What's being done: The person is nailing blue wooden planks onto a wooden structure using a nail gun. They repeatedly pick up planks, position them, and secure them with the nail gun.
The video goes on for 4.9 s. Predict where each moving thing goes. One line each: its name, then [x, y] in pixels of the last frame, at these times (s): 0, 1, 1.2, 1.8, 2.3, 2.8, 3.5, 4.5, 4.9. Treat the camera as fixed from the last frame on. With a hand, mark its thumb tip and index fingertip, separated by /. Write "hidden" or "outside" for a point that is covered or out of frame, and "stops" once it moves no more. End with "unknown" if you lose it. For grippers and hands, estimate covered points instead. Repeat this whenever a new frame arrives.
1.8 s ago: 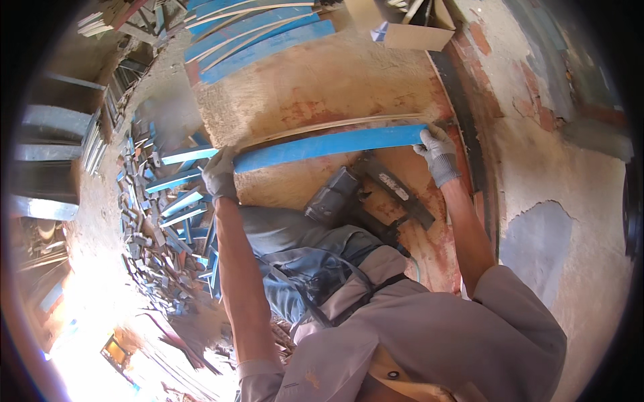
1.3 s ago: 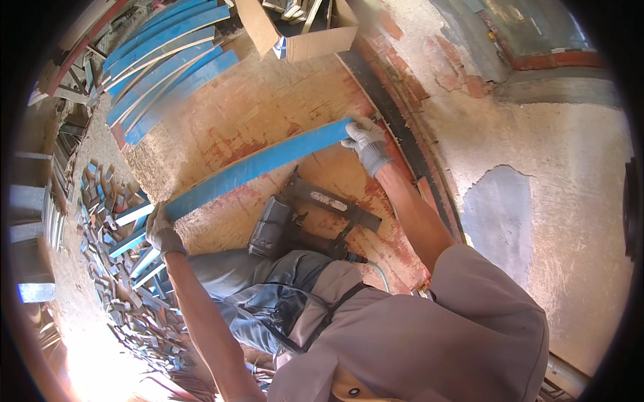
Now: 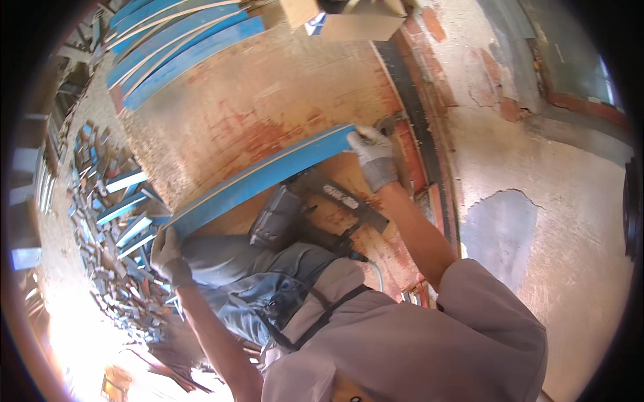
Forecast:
long blue wooden plank: [264, 176] [261, 177] [261, 177] [262, 178] [267, 176] [267, 175] [275, 168] stops
blue plank with bare wood edge: [260, 165] [258, 165] [258, 165] [258, 165] [263, 163] [264, 161] [273, 153] stops
gray pneumatic nail gun: [302, 213] [302, 213] [302, 213] [302, 213] [302, 213] [302, 213] [302, 213] [410, 167] [408, 154]
left hand: [169, 230]/[164, 224] [165, 229]/[164, 227] [165, 230]/[164, 227] [166, 230]/[165, 229] [174, 221]/[160, 220] [277, 188]/[260, 162] [268, 165]/[264, 162] stops
right hand: [350, 133]/[351, 125] [347, 131]/[348, 127] [347, 130]/[348, 125] [348, 129]/[349, 126] [350, 129]/[350, 128] [350, 129]/[350, 128] [351, 145]/[359, 131] [396, 186]/[399, 195] [396, 175]/[399, 186]

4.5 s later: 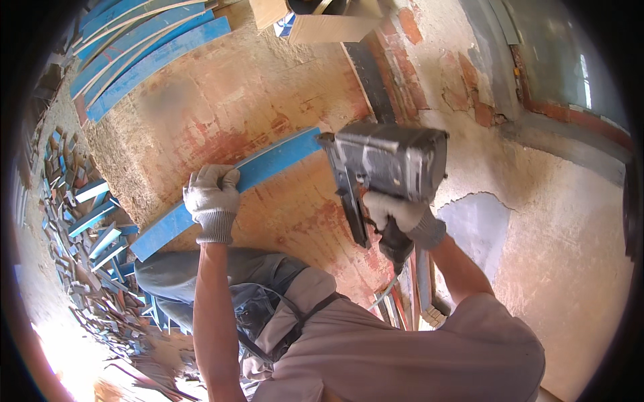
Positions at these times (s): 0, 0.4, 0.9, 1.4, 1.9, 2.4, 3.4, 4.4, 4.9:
long blue wooden plank: [240, 178] [241, 177] [239, 178] [235, 181] [225, 188] [249, 178] [278, 167] [277, 161] [245, 177]
blue plank with bare wood edge: [236, 166] [238, 165] [236, 165] [233, 168] [220, 177] [240, 163] [270, 157] [271, 153] [237, 164]
gray pneumatic nail gun: [380, 179] [378, 164] [356, 170] [335, 180] [332, 182] [342, 190] [317, 210] [291, 225] [298, 238]
left hand: [233, 172]/[228, 170] [235, 171]/[231, 172] [235, 171]/[231, 170] [237, 169]/[233, 170] [183, 186]/[170, 192] [158, 230]/[153, 229] [208, 208]/[212, 210] [228, 220]/[214, 210] [172, 236]/[162, 226]
right hand: [366, 197]/[369, 206] [365, 185]/[369, 196] [349, 195]/[347, 205] [328, 205]/[328, 214] [322, 204]/[319, 209] [332, 210]/[336, 222] [307, 233]/[314, 239] [282, 252]/[283, 240] [306, 260]/[305, 227]

